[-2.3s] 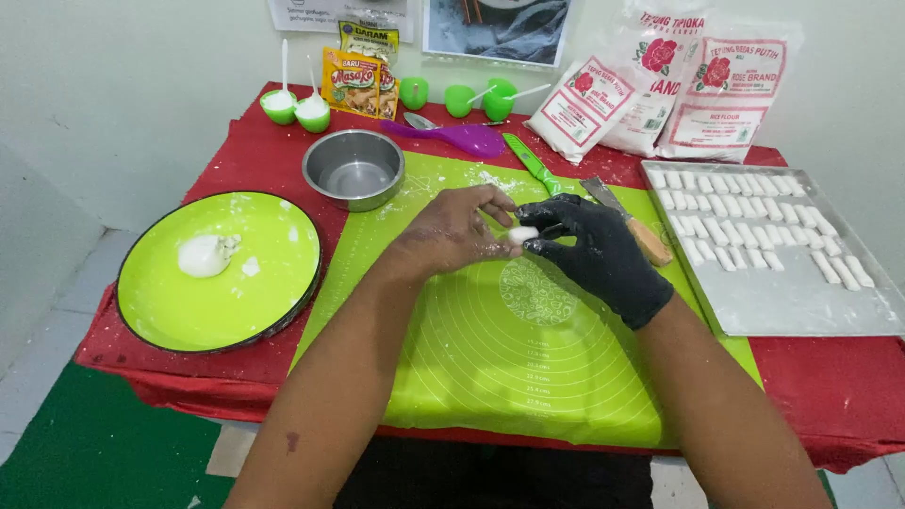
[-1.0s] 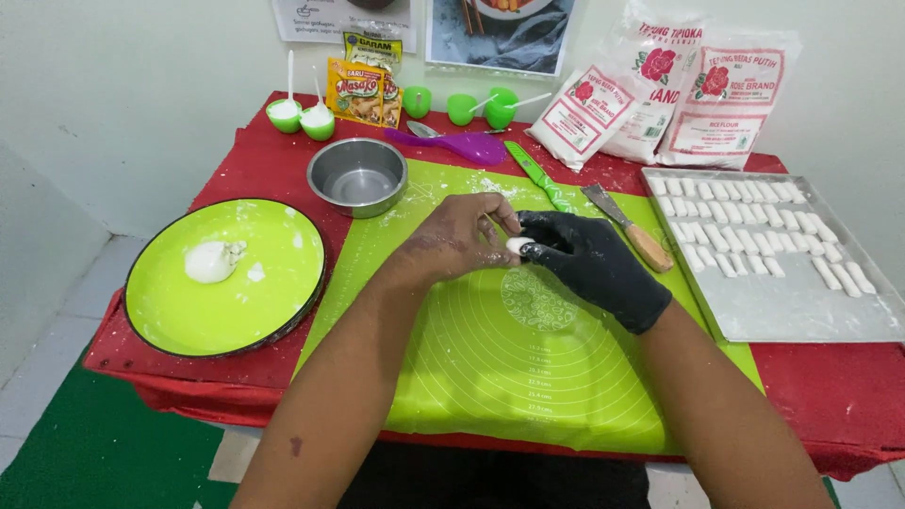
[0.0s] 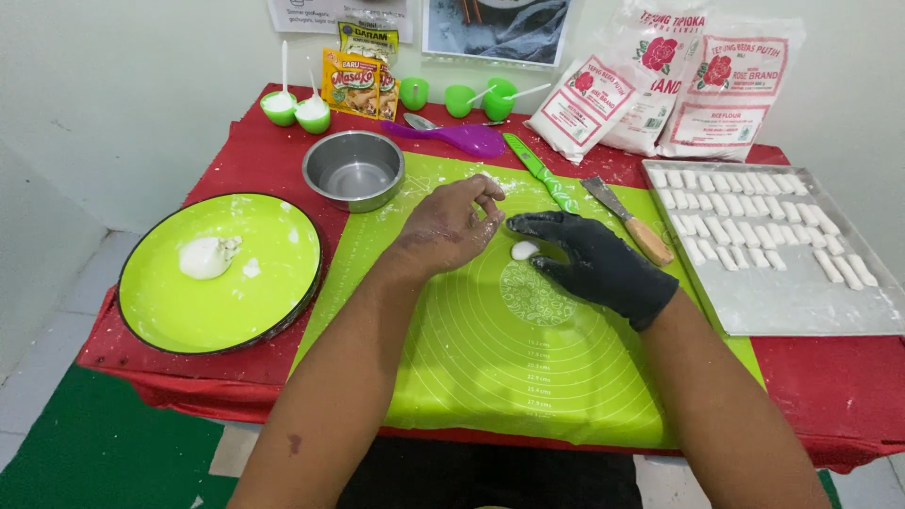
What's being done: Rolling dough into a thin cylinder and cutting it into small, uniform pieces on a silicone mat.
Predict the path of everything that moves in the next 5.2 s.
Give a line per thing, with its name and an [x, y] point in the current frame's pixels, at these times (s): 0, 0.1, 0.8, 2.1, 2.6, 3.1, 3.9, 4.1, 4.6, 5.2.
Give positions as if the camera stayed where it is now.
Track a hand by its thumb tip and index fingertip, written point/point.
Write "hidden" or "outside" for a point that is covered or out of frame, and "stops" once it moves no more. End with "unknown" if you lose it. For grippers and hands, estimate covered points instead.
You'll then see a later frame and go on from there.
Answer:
small white dough piece: [525, 250] [524, 253] [533, 274] [521, 266] [520, 260] stops
right hand: [531, 258]/[513, 230] [526, 258]/[512, 240] [533, 284]/[522, 253] [522, 272]/[509, 253] [521, 272]/[505, 242] [526, 269]/[509, 230] [517, 265]/[509, 241] [518, 260]/[507, 215] [518, 269]/[517, 249] [515, 262]/[499, 246]

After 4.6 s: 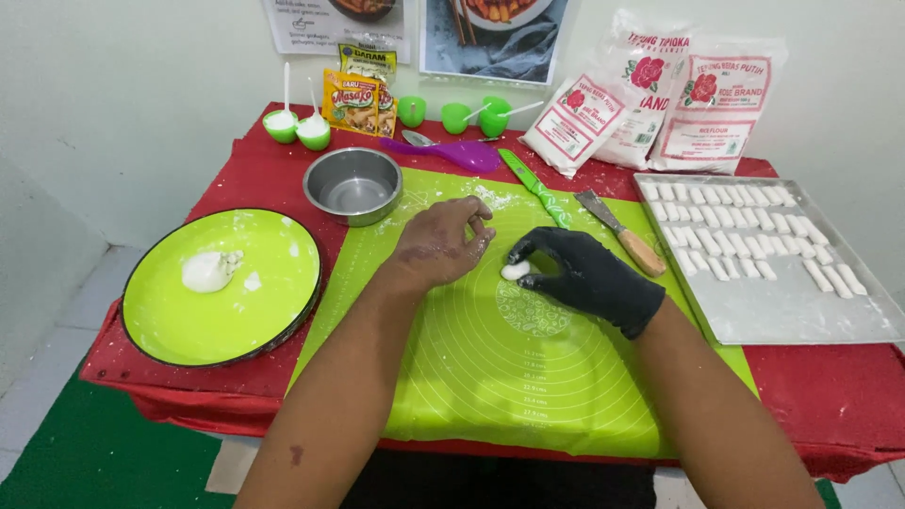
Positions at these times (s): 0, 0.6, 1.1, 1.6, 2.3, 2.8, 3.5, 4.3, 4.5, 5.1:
small white dough piece: [516, 270] [510, 269] [514, 275] [514, 255] [518, 265] [528, 279] [518, 270] [509, 273] [521, 279] [527, 288]
right hand: [513, 280]/[512, 261] [510, 274]/[495, 258] [512, 292]/[504, 266] [510, 264]/[502, 238] [531, 271]/[515, 254] [532, 286]/[526, 275] [521, 283]/[503, 253] [532, 288]/[507, 272] [535, 280]/[519, 268] [521, 299]/[515, 279]

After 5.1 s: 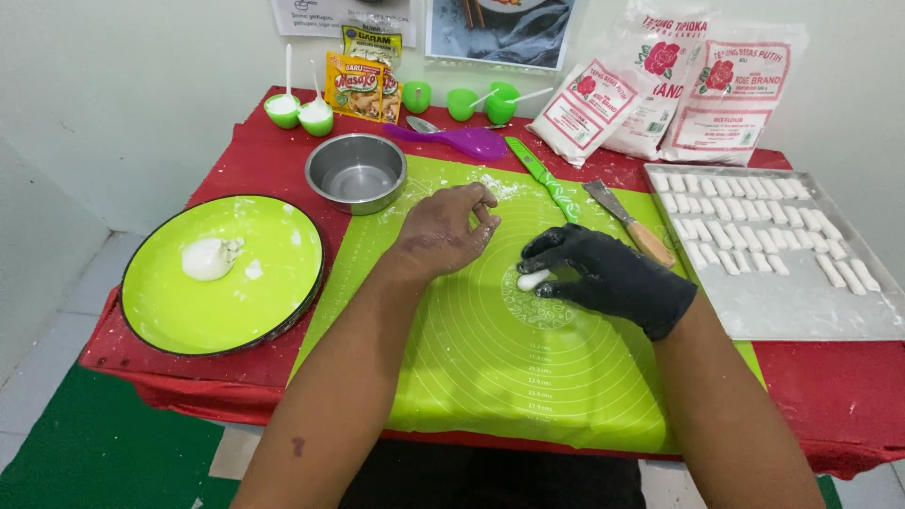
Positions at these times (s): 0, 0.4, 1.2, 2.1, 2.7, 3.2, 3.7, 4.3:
small white dough piece: [533, 280] [520, 240] [515, 235] [528, 257] [539, 268] [507, 243] [531, 265] [523, 252]
right hand: [527, 291]/[521, 270] [515, 256]/[512, 225] [507, 240]/[502, 223] [553, 269]/[520, 238] [531, 275]/[525, 262] [529, 247]/[499, 213] [566, 261]/[534, 250] [518, 264]/[512, 245]

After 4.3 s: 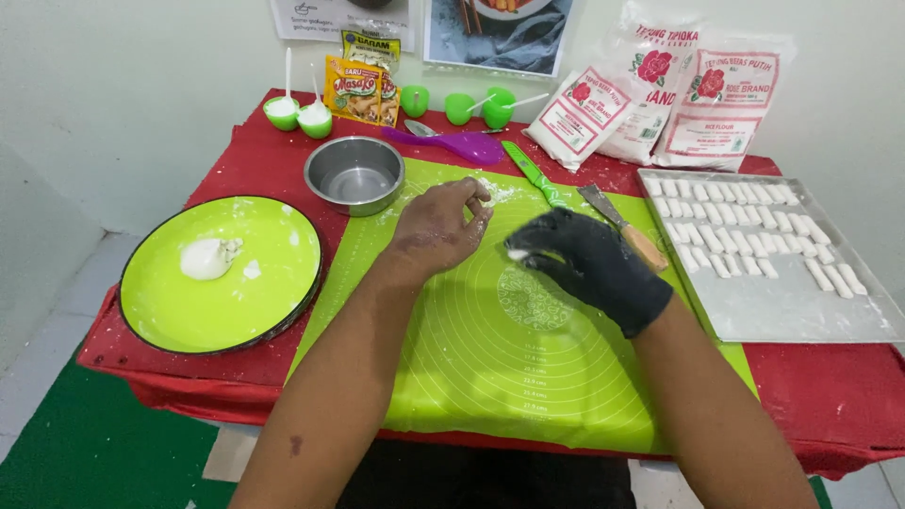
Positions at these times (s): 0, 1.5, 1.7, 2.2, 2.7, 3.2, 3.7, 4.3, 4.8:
small white dough piece: [519, 253] [523, 282] [500, 241] [491, 240] [526, 266] [542, 287] [541, 279] [495, 255] [494, 252]
right hand: [514, 264]/[508, 246] [517, 289]/[510, 276] [514, 251]/[498, 238] [491, 272]/[482, 223] [530, 278]/[512, 234] [545, 296]/[521, 267] [528, 288]/[525, 273] [511, 261]/[494, 234] [502, 255]/[490, 227]

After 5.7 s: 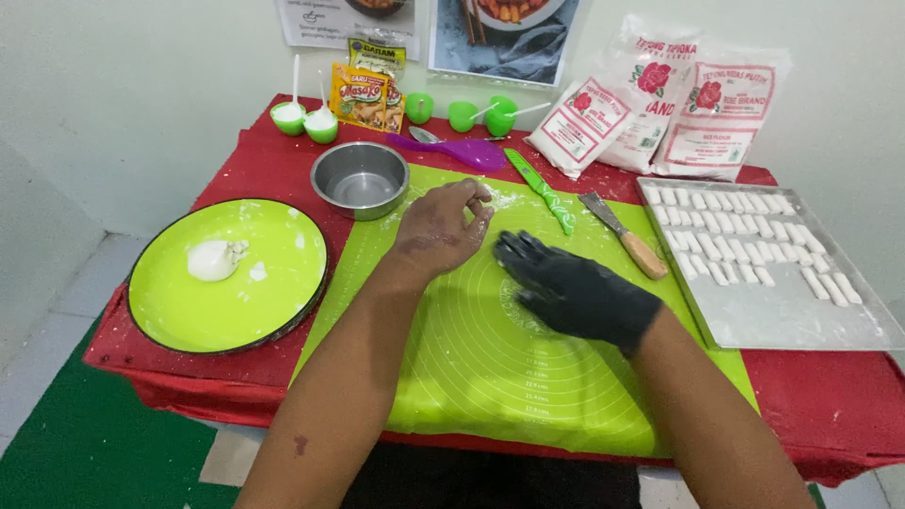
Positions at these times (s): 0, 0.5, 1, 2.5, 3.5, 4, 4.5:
small white dough piece: [509, 261] [523, 281] [501, 260] hidden hidden hidden [526, 302]
left hand: [483, 212]/[486, 201] [481, 210]/[484, 201] [477, 189]/[484, 175] [485, 321]/[447, 256] stops
right hand: [515, 297]/[493, 254] [520, 316]/[506, 258] [482, 237]/[472, 201] [475, 250]/[465, 192] [452, 251]/[441, 197] [516, 345]/[497, 275] [521, 340]/[505, 265]

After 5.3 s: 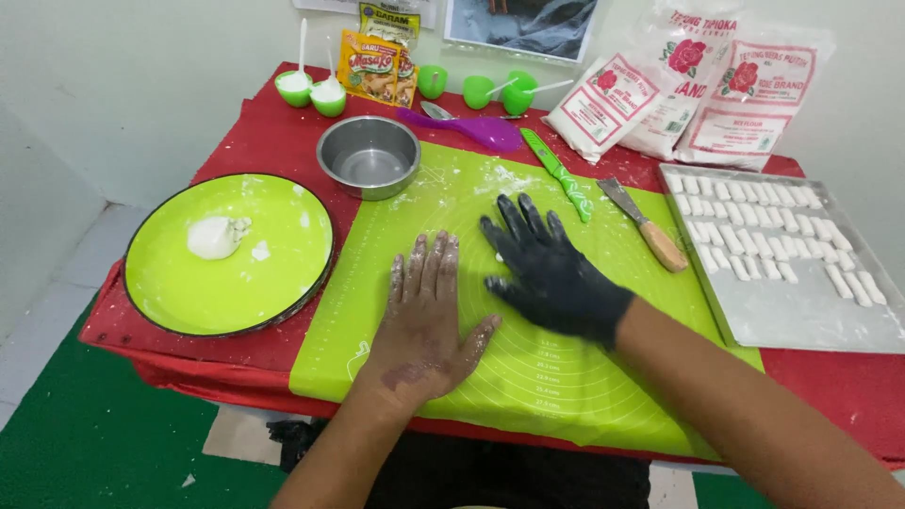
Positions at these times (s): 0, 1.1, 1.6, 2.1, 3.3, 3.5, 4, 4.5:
small white dough piece: [501, 257] hidden hidden [528, 295] [525, 298] [524, 299] [518, 278] [511, 257]
right hand: [483, 286]/[479, 225] [439, 193]/[434, 143] [431, 208]/[430, 149] [520, 319]/[514, 241] [460, 254]/[450, 196] [495, 313]/[493, 235] [476, 282]/[479, 212] [460, 158]/[455, 100]

